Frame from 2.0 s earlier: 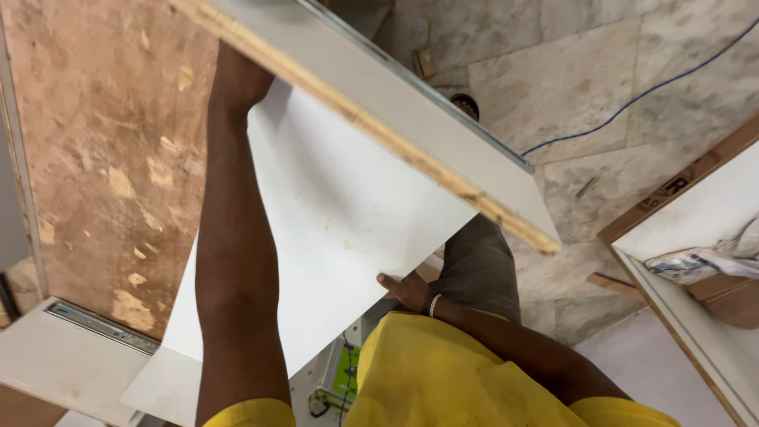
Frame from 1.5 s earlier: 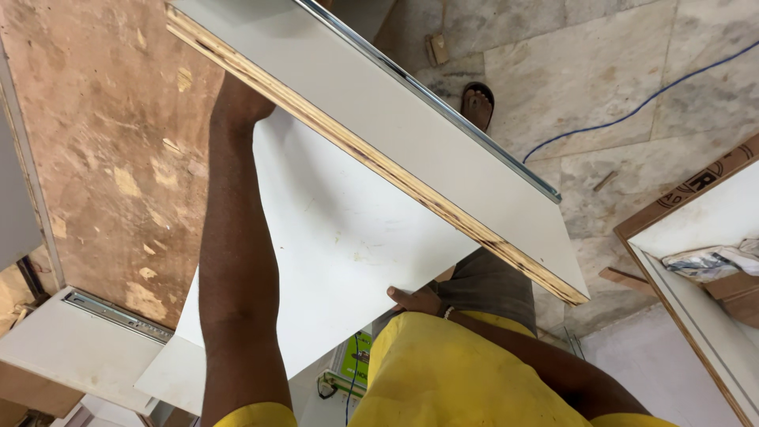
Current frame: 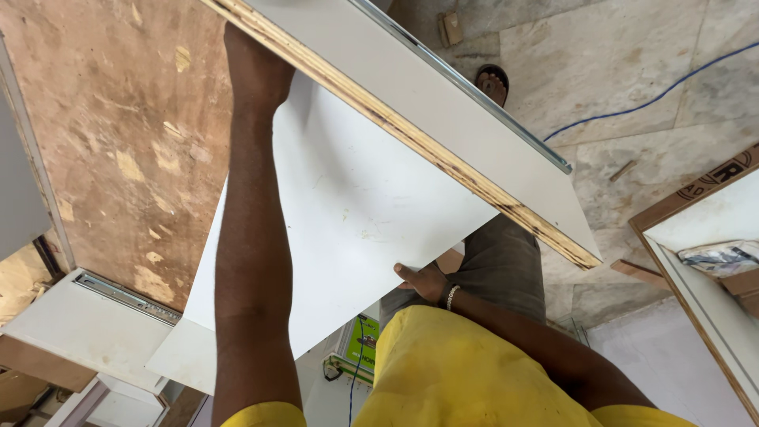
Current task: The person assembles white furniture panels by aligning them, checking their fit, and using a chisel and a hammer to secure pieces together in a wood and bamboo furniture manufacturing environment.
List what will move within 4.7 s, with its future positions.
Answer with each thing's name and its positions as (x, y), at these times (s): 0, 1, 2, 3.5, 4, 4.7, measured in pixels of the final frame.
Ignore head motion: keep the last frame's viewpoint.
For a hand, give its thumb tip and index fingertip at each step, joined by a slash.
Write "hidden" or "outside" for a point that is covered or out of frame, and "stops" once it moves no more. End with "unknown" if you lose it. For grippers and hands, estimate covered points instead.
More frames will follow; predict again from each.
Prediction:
white three-sided drawer panel assembly: (338, 208) (277, 181) (116, 359) (136, 333) (147, 331) (123, 332)
left hand: (298, 25)/(290, 18) (306, 28)/(265, 6) (274, 333)/(293, 320) (256, 308)/(263, 296) (254, 307)/(260, 295) (248, 306)/(257, 292)
right hand: (397, 265)/(398, 265) (395, 250)/(404, 239) (391, 216)/(397, 217) (354, 169)/(374, 168) (352, 163)/(364, 164) (333, 162)/(357, 160)

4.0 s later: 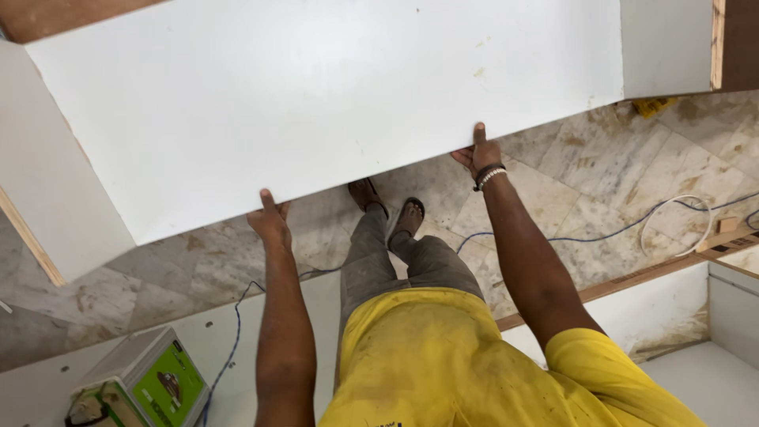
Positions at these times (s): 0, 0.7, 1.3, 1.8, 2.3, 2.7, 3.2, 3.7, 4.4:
white three-sided drawer panel assembly: (350, 83) (358, 60) (358, 27) (446, 29) (446, 29) outside outside outside (401, 39)
left hand: (267, 189)/(262, 188) (264, 183)/(262, 182) (274, 203)/(275, 207) (376, 204)/(376, 202) (537, 79)/(519, 76) outside outside outside (474, 112)/(427, 70)
right hand: (480, 123)/(464, 136) (480, 111)/(465, 129) (487, 141)/(474, 166) (598, 143)/(584, 145) (716, 20)/outside outside outside outside outside

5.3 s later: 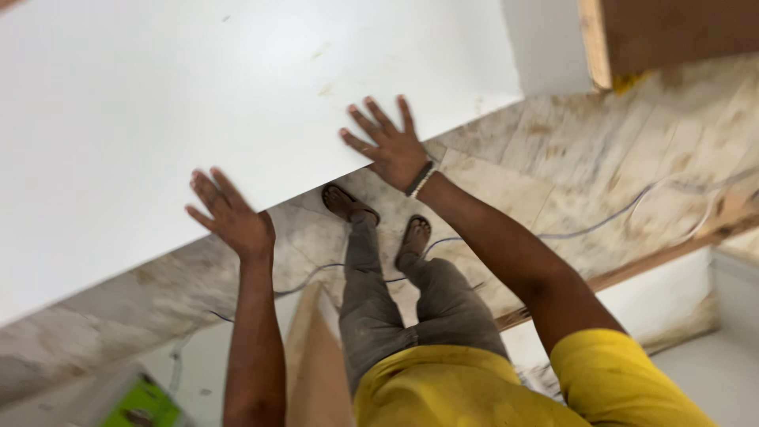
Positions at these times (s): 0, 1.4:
white three-sided drawer panel assembly: (225, 101) (294, 66)
left hand: (244, 201)/(212, 171) (361, 163)/(366, 145)
right hand: (364, 162)/(341, 132) (475, 117)/(454, 114)

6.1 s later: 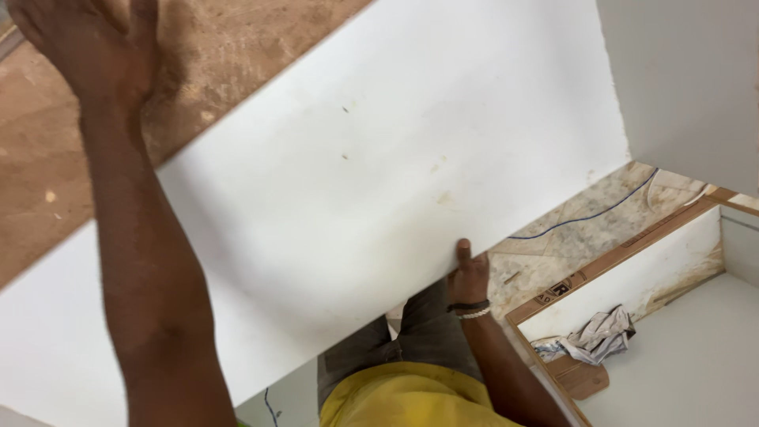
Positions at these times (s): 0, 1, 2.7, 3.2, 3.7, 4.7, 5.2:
white three-sided drawer panel assembly: (350, 208) (321, 148) (285, 155) (358, 246) (273, 157) (202, 165) (226, 174)
right hand: (460, 239)/(461, 242) (443, 191)/(448, 176) (179, 58)/outside (418, 301)/(426, 266) (364, 207)/(378, 183) (152, 19)/outside (186, 71)/outside

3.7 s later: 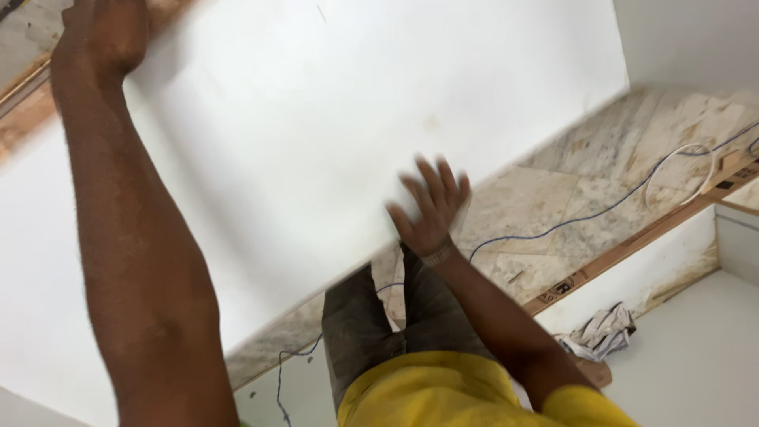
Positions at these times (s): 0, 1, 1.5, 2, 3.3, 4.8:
white three-sided drawer panel assembly: (308, 160) (237, 168) (258, 176) (307, 206) (351, 232) (339, 194)
left hand: outside (271, 274)/(201, 266) (316, 305)/(253, 302) (285, 354)/(298, 344) (297, 377)/(305, 364) (286, 331)/(288, 325)
right hand: (396, 207)/(409, 185) (209, 31)/outside (236, 79)/(244, 5) (439, 183)/(469, 142) (493, 252)/(483, 255) (418, 242)/(423, 247)

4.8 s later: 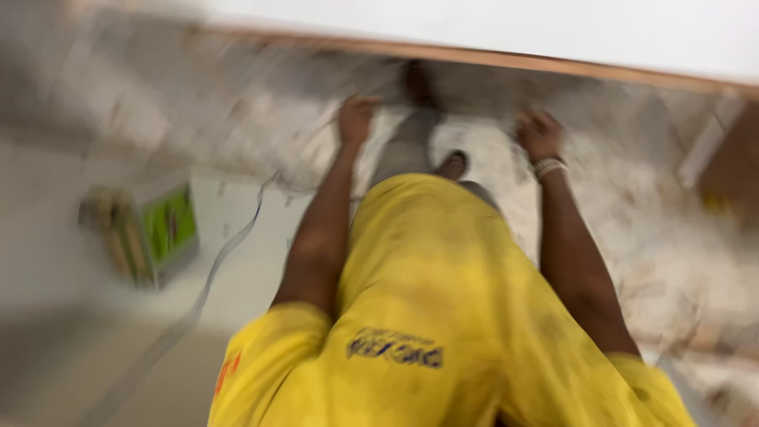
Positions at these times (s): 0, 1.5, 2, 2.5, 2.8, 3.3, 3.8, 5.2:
white three-sided drawer panel assembly: (510, 21) hidden outside (483, 10) (495, 46) (490, 100) (480, 110) (470, 129)
left hand: (373, 97)/(378, 93) outside outside outside outside outside outside outside

